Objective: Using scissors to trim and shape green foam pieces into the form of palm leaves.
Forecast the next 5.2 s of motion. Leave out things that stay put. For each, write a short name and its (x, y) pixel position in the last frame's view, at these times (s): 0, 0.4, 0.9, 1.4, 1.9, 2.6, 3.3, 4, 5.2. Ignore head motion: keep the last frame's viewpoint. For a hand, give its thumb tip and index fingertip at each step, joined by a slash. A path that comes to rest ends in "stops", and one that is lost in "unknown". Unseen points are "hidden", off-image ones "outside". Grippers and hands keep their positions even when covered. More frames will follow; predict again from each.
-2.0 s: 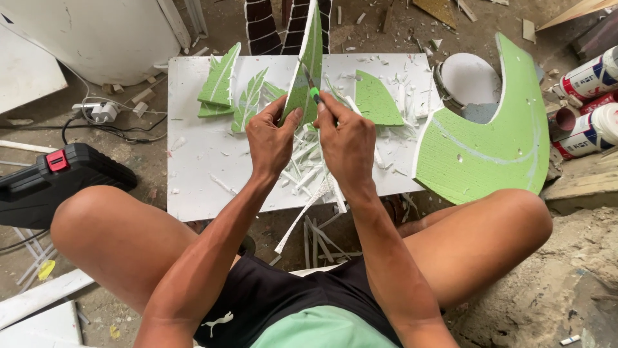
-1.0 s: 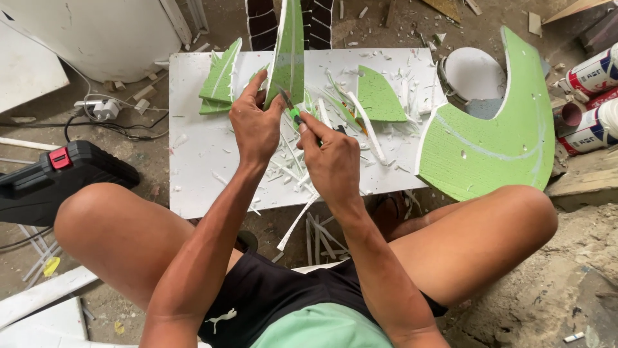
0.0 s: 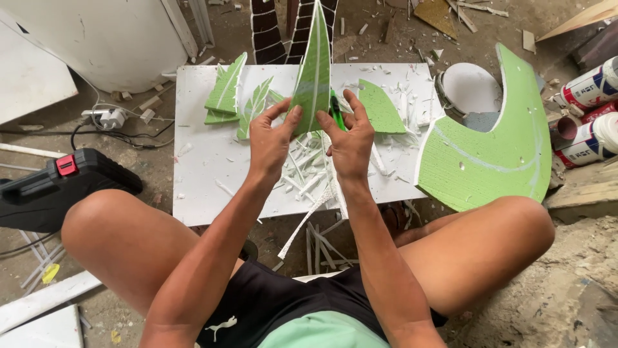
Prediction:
pointed green foam leaf piece: (313, 82) (330, 101) (340, 103) (312, 79) (313, 79) (313, 74) (336, 113) (315, 119) (301, 102)
green-handled utility knife: (335, 106) (342, 127) (346, 130) (369, 101) (331, 105) (313, 116) (364, 107) (342, 115) (318, 100)
left hand: (299, 107)/(294, 99) (280, 99)/(282, 102) (286, 95)/(294, 103) (295, 109)/(293, 92) (285, 106)/(294, 90) (274, 106)/(292, 87) (309, 119)/(267, 112) (318, 111)/(315, 98) (300, 97)/(296, 84)
right hand: (319, 110)/(346, 92) (331, 127)/(343, 114) (340, 129)/(347, 119) (371, 111)/(371, 103) (341, 115)/(338, 105) (323, 130)/(317, 121) (349, 115)/(352, 103) (333, 123)/(327, 116) (321, 113)/(322, 98)

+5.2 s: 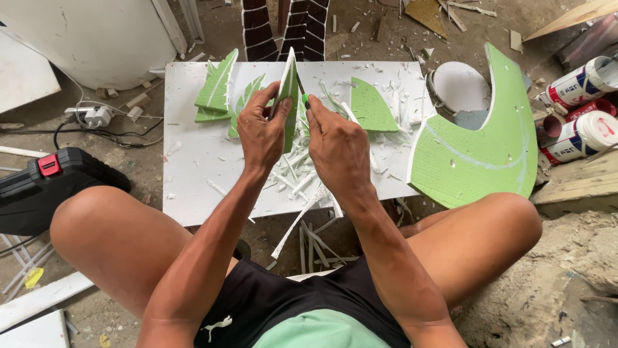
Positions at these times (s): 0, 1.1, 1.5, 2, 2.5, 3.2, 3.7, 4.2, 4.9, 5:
pointed green foam leaf piece: (289, 102) (293, 114) (287, 126) (286, 113) (282, 106) (284, 108) (287, 109) (284, 111) (284, 103) (278, 100)
green-handled utility knife: (305, 99) (307, 96) (324, 105) (304, 111) (302, 117) (304, 108) (299, 105) (319, 113) (299, 114) (298, 124)
left hand: (288, 96)/(283, 83) (293, 104)/(289, 92) (279, 109)/(269, 93) (284, 103)/(277, 90) (278, 97)/(273, 86) (279, 96)/(271, 82) (287, 99)/(279, 85) (277, 98)/(266, 81) (282, 99)/(275, 87) (278, 97)/(268, 84)
right hand: (309, 111)/(309, 97) (314, 103)/(308, 94) (331, 117)/(329, 104) (310, 123)/(307, 109) (313, 128)/(308, 116) (308, 121)/(306, 105) (305, 118)/(300, 105) (323, 130)/(329, 111) (306, 130)/(304, 110) (307, 139)/(307, 122)

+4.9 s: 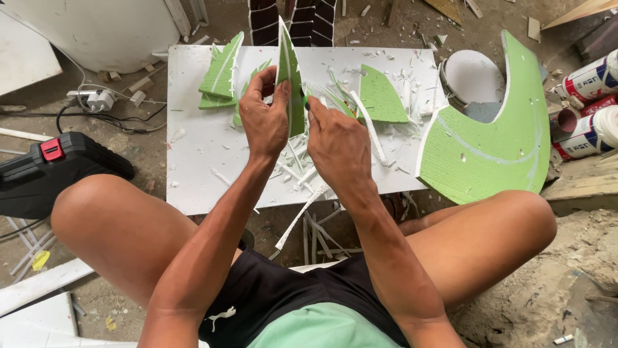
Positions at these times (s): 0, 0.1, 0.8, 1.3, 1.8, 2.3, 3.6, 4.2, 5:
pointed green foam leaf piece: (292, 87) (286, 84) (286, 87) (291, 88) (298, 84) (289, 76) (281, 71) (270, 65) (263, 63)
green-handled utility knife: (307, 100) (306, 110) (312, 106) (308, 102) (326, 97) (326, 105) (313, 108) (326, 102) (326, 112)
left hand: (290, 82)/(283, 70) (286, 81)/(275, 66) (280, 76)/(273, 63) (290, 82)/(284, 70) (308, 92)/(290, 75) (299, 86)/(289, 68) (294, 81)/(283, 64) (283, 74)/(272, 59) (276, 77)/(263, 61)
right hand: (314, 117)/(313, 95) (315, 126)/(316, 108) (320, 123)/(322, 102) (314, 115)/(317, 97) (317, 107)/(330, 94) (330, 118)/(329, 103) (320, 119)/(315, 104) (333, 118)/(335, 99) (335, 133)/(335, 112)

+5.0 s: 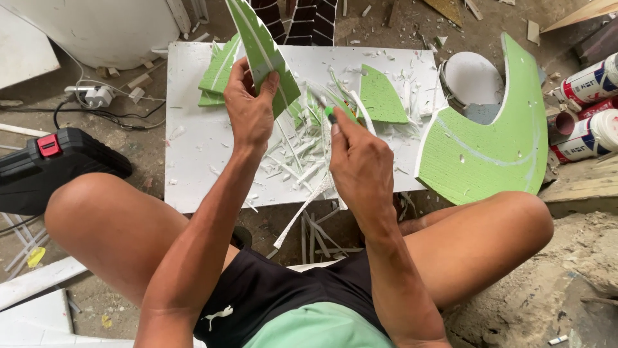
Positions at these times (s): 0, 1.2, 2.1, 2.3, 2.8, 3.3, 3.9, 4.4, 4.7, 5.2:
pointed green foam leaf piece: (266, 60) (272, 62) (275, 61) (275, 61) (281, 61) (285, 71) (315, 88) (308, 76) (318, 86) (307, 75)
green-handled utility knife: (328, 111) (314, 96) (312, 107) (313, 109) (309, 111) (354, 91) (357, 83) (334, 88) (330, 84) (340, 83)
left hand: (278, 75)/(266, 58) (287, 78)/(272, 57) (288, 78)/(272, 55) (288, 78)/(271, 55) (291, 83)/(278, 57) (286, 81)/(279, 65) (310, 99)/(312, 83) (300, 88)/(302, 74) (308, 94)/(314, 84) (298, 85)/(302, 73)
right hand: (337, 132)/(338, 110) (315, 120)/(322, 93) (312, 131)/(318, 106) (312, 134)/(320, 107) (318, 126)/(316, 105) (345, 106)/(359, 90) (353, 97)/(363, 82) (339, 100)/(336, 86) (335, 96)/(332, 82) (349, 94)/(344, 77)

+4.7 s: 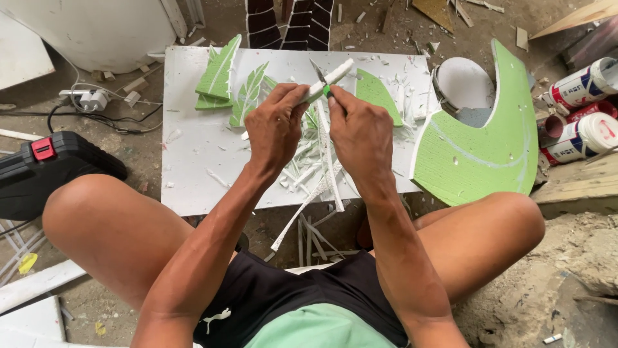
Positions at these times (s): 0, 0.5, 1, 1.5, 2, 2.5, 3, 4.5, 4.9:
pointed green foam leaf piece: (315, 91) (304, 80) (309, 81) (299, 80) (299, 83) (301, 86) (303, 85) (298, 111) (307, 119)
green-handled utility knife: (326, 89) (337, 88) (325, 87) (336, 89) (312, 89) (328, 87) (322, 89) (326, 90) (363, 49)
left hand: (305, 99)/(311, 89) (296, 90)/(299, 79) (298, 92)/(301, 80) (288, 92)/(290, 80) (290, 96)/(293, 83) (289, 99)/(290, 85) (293, 95)/(297, 83) (300, 101)/(301, 81) (306, 113)/(306, 94)
right hand: (332, 101)/(328, 87) (345, 98)/(341, 82) (332, 100)/(328, 85) (344, 107)/(342, 88) (321, 120)/(316, 92) (332, 99)/(331, 82) (330, 103)/(326, 87) (326, 100)/(330, 85) (333, 63)/(351, 63)

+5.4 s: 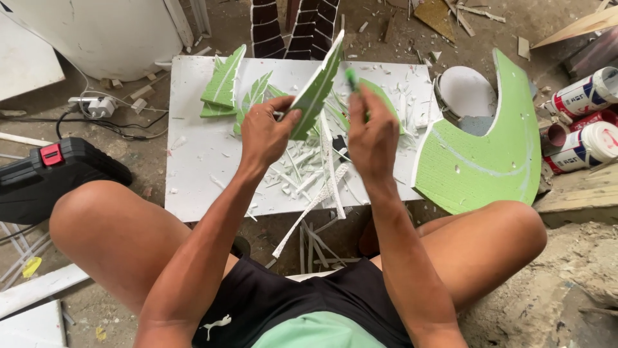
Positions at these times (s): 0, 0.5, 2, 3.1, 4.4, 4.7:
pointed green foam leaf piece: (315, 95) (309, 83) (308, 79) (305, 77) (299, 61) (301, 63)
green-handled utility knife: (351, 77) (327, 103) (311, 109) (311, 105) (324, 86) (313, 77)
left hand: (298, 114)/(299, 102) (286, 105)/(290, 93) (287, 98)/(287, 90) (286, 98)/(285, 87) (281, 97)/(280, 80) (281, 98)/(281, 81)
right hand: (354, 92)/(354, 87) (335, 114)/(330, 98) (321, 123)/(315, 108) (320, 118)/(315, 105) (332, 104)/(328, 85) (321, 93)/(317, 75)

